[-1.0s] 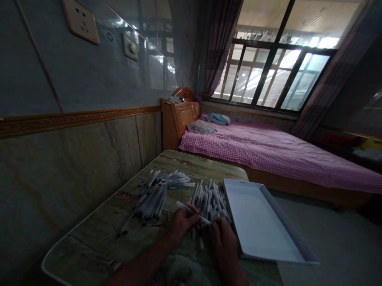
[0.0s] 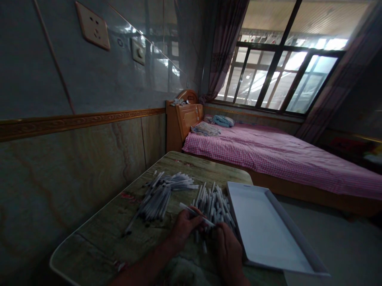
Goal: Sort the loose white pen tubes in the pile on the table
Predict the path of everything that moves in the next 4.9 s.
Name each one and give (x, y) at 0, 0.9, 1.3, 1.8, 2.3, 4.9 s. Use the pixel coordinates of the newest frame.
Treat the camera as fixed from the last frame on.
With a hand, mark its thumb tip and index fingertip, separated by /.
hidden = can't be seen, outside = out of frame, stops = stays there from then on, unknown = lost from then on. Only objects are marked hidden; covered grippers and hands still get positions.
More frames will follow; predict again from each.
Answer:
white pen tube: (197, 215) (188, 205) (131, 181) (101, 207) hidden hidden
left hand: (205, 217)/(199, 216) (193, 204)/(191, 206) (135, 190)/(136, 191) (97, 208)/(95, 213) (159, 208)/(160, 207) (201, 219)/(199, 223)
right hand: (219, 228)/(215, 235) (219, 230)/(212, 229) (213, 231)/(208, 232) stops

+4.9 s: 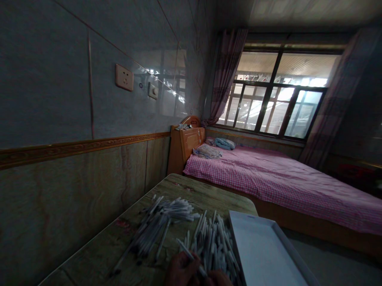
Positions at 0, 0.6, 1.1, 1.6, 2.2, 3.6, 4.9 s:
white pen tube: (191, 257) (193, 258) (192, 258) (193, 257) (192, 255) (191, 254) (184, 242)
left hand: (200, 257)/(198, 262) (202, 257)/(199, 263) (203, 259)/(200, 264) (203, 258)/(201, 262) (202, 257)/(200, 260) (199, 253)/(196, 256) (188, 248)/(187, 240)

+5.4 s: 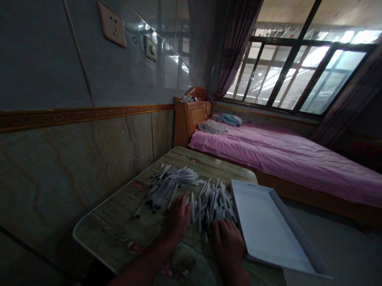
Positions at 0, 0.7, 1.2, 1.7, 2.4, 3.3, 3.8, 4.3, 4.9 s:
white pen tube: (172, 197) (176, 196) (178, 195) (180, 197) (189, 195) (193, 209) stops
left hand: (189, 203)/(191, 194) (182, 198)/(183, 189) (178, 205)/(185, 200) (174, 210)/(181, 198) (192, 202)/(192, 201) (204, 215)/(198, 214) stops
right hand: (215, 221)/(215, 232) (214, 222)/(215, 233) (213, 222)/(215, 233) (214, 222)/(214, 233) (209, 226)/(206, 226) (209, 224)/(208, 228) (211, 223)/(208, 223) (211, 223)/(209, 223) (212, 221)/(208, 229)

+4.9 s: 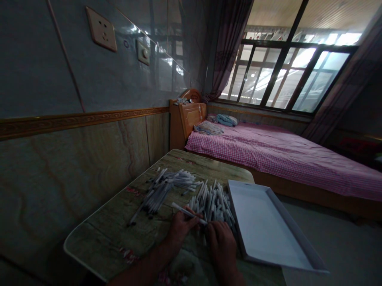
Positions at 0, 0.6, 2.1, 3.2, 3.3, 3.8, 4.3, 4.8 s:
white pen tube: (189, 214) (189, 213) (185, 207) (190, 211) hidden hidden hidden hidden
left hand: (201, 218)/(193, 218) (201, 218)/(193, 218) (195, 208)/(190, 208) (190, 211)/(193, 206) (191, 211)/(194, 209) (181, 202)/(185, 200) (179, 188)/(185, 188) (182, 183)/(184, 183)
right hand: (209, 224)/(206, 232) (210, 224)/(207, 225) (208, 225)/(207, 229) (213, 223)/(214, 234) stops

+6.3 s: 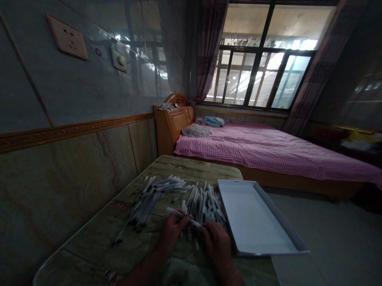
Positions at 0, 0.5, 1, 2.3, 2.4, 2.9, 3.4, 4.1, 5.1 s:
white pen tube: (184, 218) (184, 217) (184, 216) (183, 215) (183, 216) (177, 211) (179, 212) (171, 206) (176, 209)
left hand: (190, 216)/(185, 217) (189, 214)/(186, 217) (188, 213)/(184, 216) (188, 213)/(185, 217) (188, 213)/(185, 217) (183, 208)/(179, 211) (185, 209)/(181, 212) (177, 204)/(174, 208) (180, 207)/(178, 209)

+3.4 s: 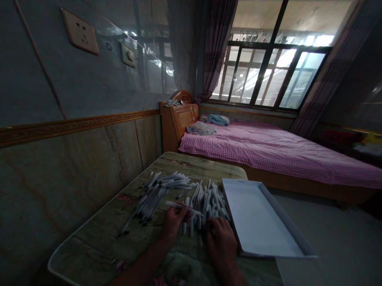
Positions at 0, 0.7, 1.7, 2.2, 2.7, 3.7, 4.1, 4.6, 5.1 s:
white pen tube: (184, 208) (176, 202) (181, 205) (190, 215) (188, 219) (186, 216) hidden hidden hidden
left hand: (190, 205)/(185, 208) (182, 200)/(178, 203) (185, 203)/(183, 205) (194, 213)/(194, 214) (178, 198)/(181, 204) (180, 208)/(183, 200) (185, 211)/(189, 204) (194, 219)/(195, 203) (199, 227)/(200, 207)
right hand: (210, 226)/(207, 225) (210, 222)/(208, 226) (213, 222)/(211, 230) (201, 230)/(198, 231) (201, 231)/(197, 231) (210, 227)/(205, 219) (215, 224)/(211, 216) stops

